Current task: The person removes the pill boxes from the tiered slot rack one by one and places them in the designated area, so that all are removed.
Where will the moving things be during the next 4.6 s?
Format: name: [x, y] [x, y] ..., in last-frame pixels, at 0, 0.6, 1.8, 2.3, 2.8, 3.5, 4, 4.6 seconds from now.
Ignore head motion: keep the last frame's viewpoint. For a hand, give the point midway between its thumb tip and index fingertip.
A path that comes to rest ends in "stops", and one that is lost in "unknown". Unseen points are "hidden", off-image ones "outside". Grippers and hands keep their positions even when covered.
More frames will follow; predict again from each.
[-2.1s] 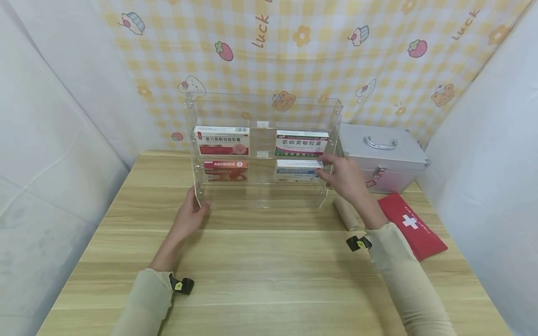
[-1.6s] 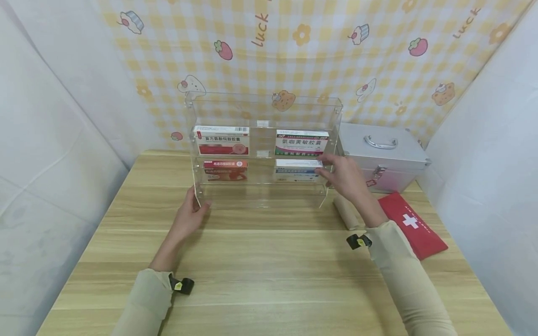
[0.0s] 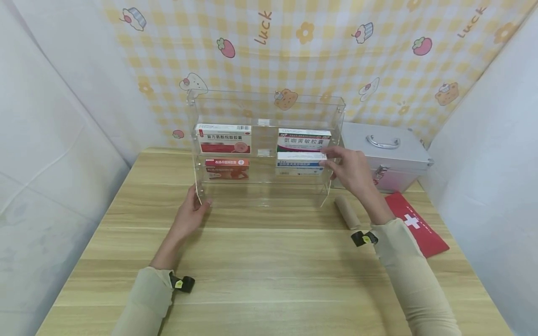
blue and white pill box: [301, 163] [303, 160] [308, 152] [308, 153] [306, 158] [305, 168] [303, 180] [302, 191]
right hand: [319, 157] [322, 154] [330, 145] [330, 145] [331, 152] [328, 162] [325, 169] [322, 179]

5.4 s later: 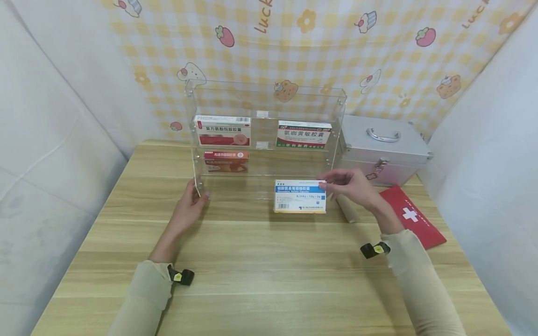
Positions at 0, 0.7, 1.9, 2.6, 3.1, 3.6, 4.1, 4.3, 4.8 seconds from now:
blue and white pill box: [300, 196] [300, 205] [299, 213] stops
right hand: [319, 184] [317, 193] [314, 201] stops

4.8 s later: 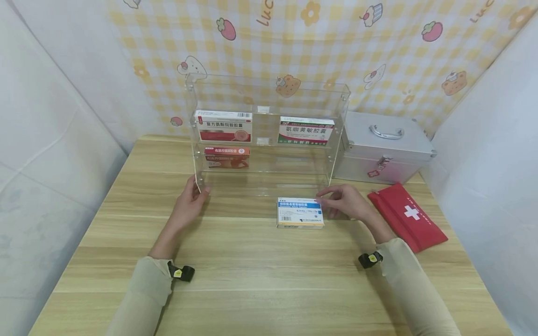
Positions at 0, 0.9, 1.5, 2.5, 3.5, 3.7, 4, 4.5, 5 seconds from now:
right hand: [316, 201] [315, 190] [306, 181] [282, 164] [259, 153] [255, 153] [250, 152] [244, 151] [241, 151]

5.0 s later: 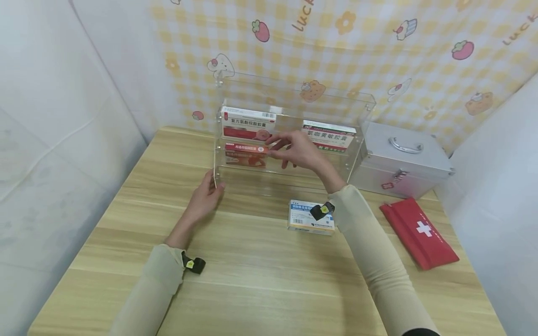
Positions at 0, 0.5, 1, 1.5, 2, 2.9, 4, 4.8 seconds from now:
red and orange pill box: [245, 155] [245, 155] [244, 155] [243, 156] [243, 154] [243, 151] [244, 142] [242, 141]
right hand: [263, 150] [261, 153] [259, 154] [257, 154] [257, 153] [259, 148] [260, 140] [261, 138]

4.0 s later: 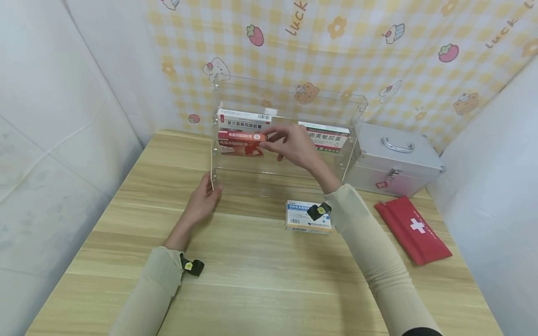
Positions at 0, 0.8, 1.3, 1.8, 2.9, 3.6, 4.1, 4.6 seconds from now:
red and orange pill box: [240, 144] [239, 143] [238, 149] [238, 163] [242, 190] [240, 202] [239, 207] [240, 206]
right hand: [256, 141] [257, 139] [257, 145] [259, 157] [260, 182] [256, 194] stops

